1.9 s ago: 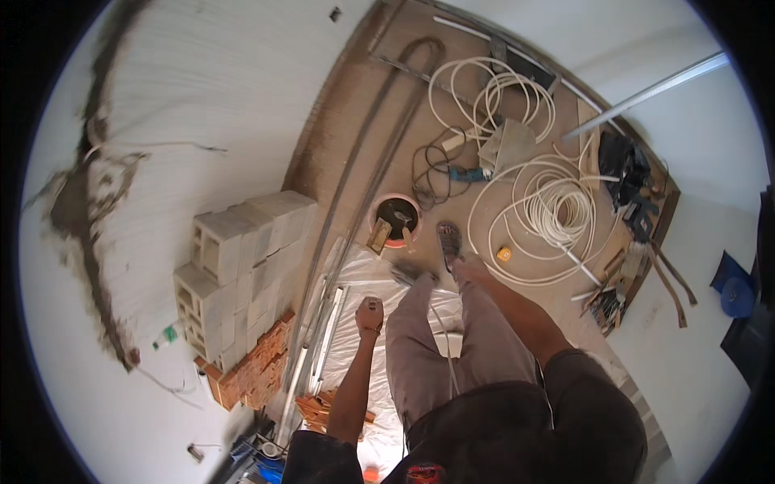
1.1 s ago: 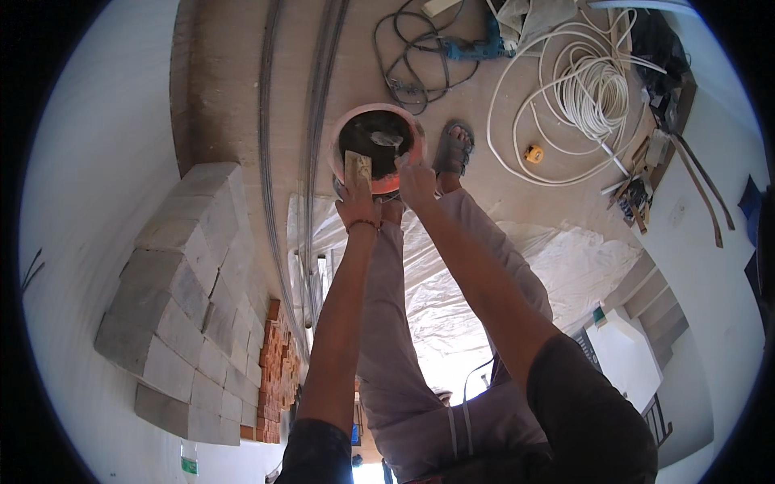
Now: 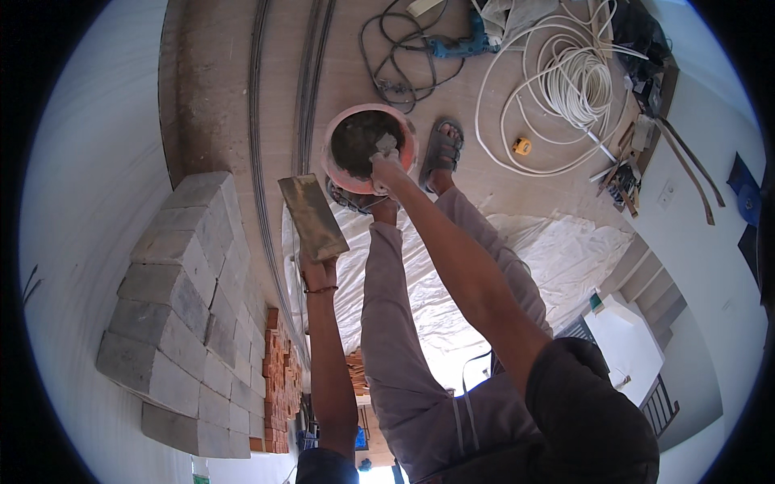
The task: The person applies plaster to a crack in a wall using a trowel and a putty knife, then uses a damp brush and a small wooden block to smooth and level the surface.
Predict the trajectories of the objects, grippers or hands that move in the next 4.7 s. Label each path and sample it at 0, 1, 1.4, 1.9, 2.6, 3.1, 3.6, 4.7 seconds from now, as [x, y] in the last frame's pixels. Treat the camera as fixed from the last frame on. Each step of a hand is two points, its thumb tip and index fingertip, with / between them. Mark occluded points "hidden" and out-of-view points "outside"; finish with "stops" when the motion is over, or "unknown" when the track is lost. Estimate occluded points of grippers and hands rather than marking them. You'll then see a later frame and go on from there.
wooden plastering float: [314, 218] [296, 210] [289, 199] [328, 233] [312, 248] [252, 269] [283, 306] hidden
pointed metal trowel: [386, 146] [369, 142] [366, 181] [369, 242] [379, 247] [412, 193] hidden hidden
left hand: [307, 238]/[314, 227] [285, 229]/[293, 214] [279, 217]/[295, 198] [325, 274]/[339, 238] [282, 262]/[312, 239] [237, 274]/[261, 246] [239, 314]/[265, 279] unknown
right hand: [369, 159]/[378, 155] [374, 181]/[380, 174] [422, 221]/[424, 191] [398, 223]/[382, 197] [461, 288]/[453, 267] [445, 209]/[451, 213] [377, 189]/[365, 187] unknown

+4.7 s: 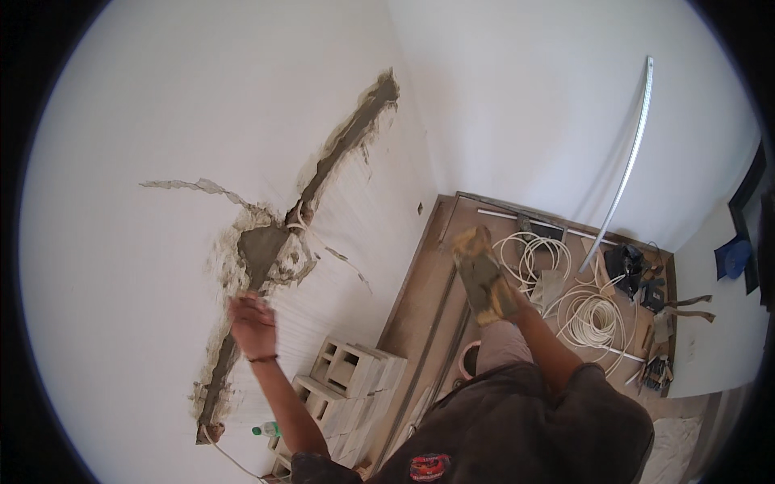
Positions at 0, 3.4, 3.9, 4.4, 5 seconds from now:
wooden plastering float: [483, 275] [346, 180] [359, 170] [317, 215] [322, 192]
right hand: [499, 284]/[487, 285] [356, 186]/[349, 175] [358, 172]/[362, 164] [327, 220]/[322, 204] [335, 198]/[325, 189]

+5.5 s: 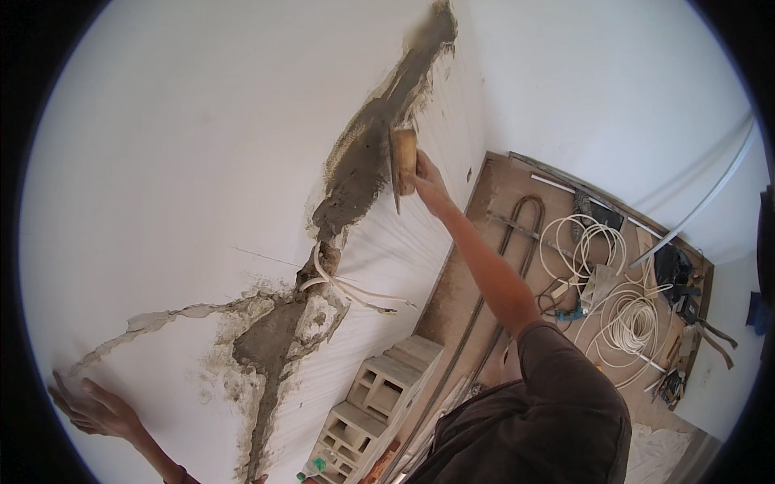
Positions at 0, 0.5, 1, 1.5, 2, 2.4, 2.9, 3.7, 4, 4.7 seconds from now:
wooden plastering float: [402, 163] [342, 231] [386, 244] [358, 249] [325, 221] [379, 177] [335, 220] [443, 114] [431, 157] [401, 151]
right hand: [403, 177]/[405, 153] [360, 244]/[352, 211] [401, 249]/[381, 218] [368, 248]/[359, 230] [325, 209]/[328, 199] [368, 188]/[381, 162] [342, 243]/[352, 214] [440, 119]/[457, 106] [451, 154]/[434, 140] [404, 164]/[406, 139]

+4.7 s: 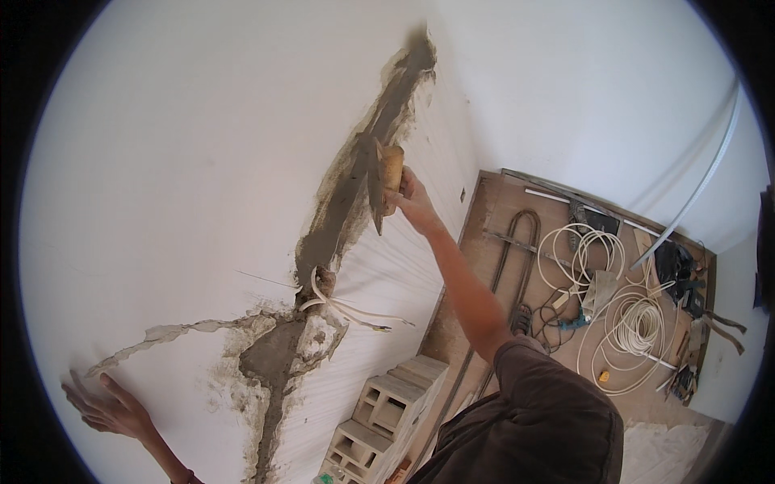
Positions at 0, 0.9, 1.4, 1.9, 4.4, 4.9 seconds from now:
wooden plastering float: [384, 179] [407, 230] [339, 238] [400, 121] [402, 108] [446, 134]
right hand: [387, 191]/[388, 167] [416, 238]/[403, 228] [348, 257]/[347, 230] [404, 138]/[416, 120] [406, 124]/[420, 106] [458, 132]/[451, 124]

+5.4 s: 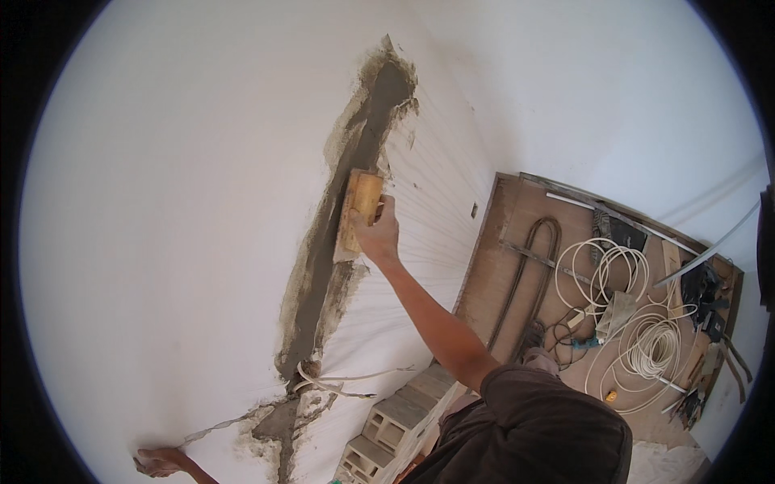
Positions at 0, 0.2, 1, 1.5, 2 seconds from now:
wooden plastering float: [360, 212] [401, 214] [376, 152] [389, 158] [404, 204]
right hand: [355, 213]/[377, 198] [397, 210]/[420, 204] [383, 175]/[396, 147] [385, 155]/[402, 147] [402, 212]/[417, 201]

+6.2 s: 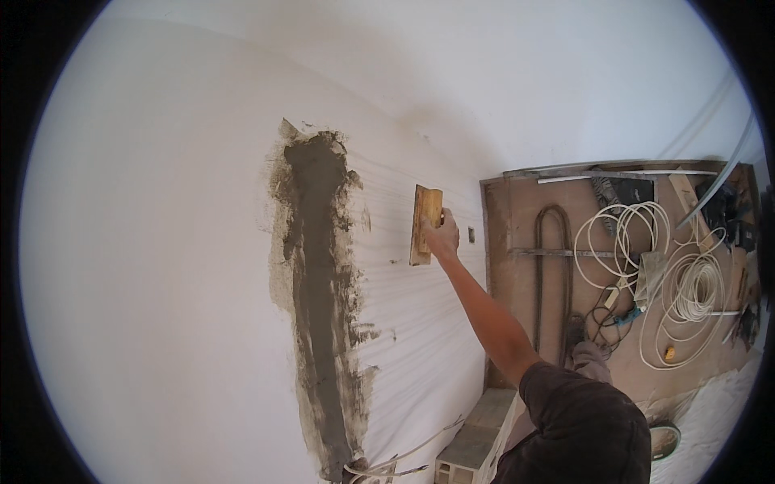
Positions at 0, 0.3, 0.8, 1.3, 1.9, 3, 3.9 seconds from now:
wooden plastering float: [425, 223] [390, 196] [416, 234] [481, 370] [461, 318] [493, 383] [488, 460]
right hand: [422, 217]/[435, 210] [390, 190]/[399, 178] [431, 224]/[413, 223] [489, 360]/[476, 365] [475, 311]/[459, 316] [503, 371]/[487, 379] [495, 458]/[480, 457]

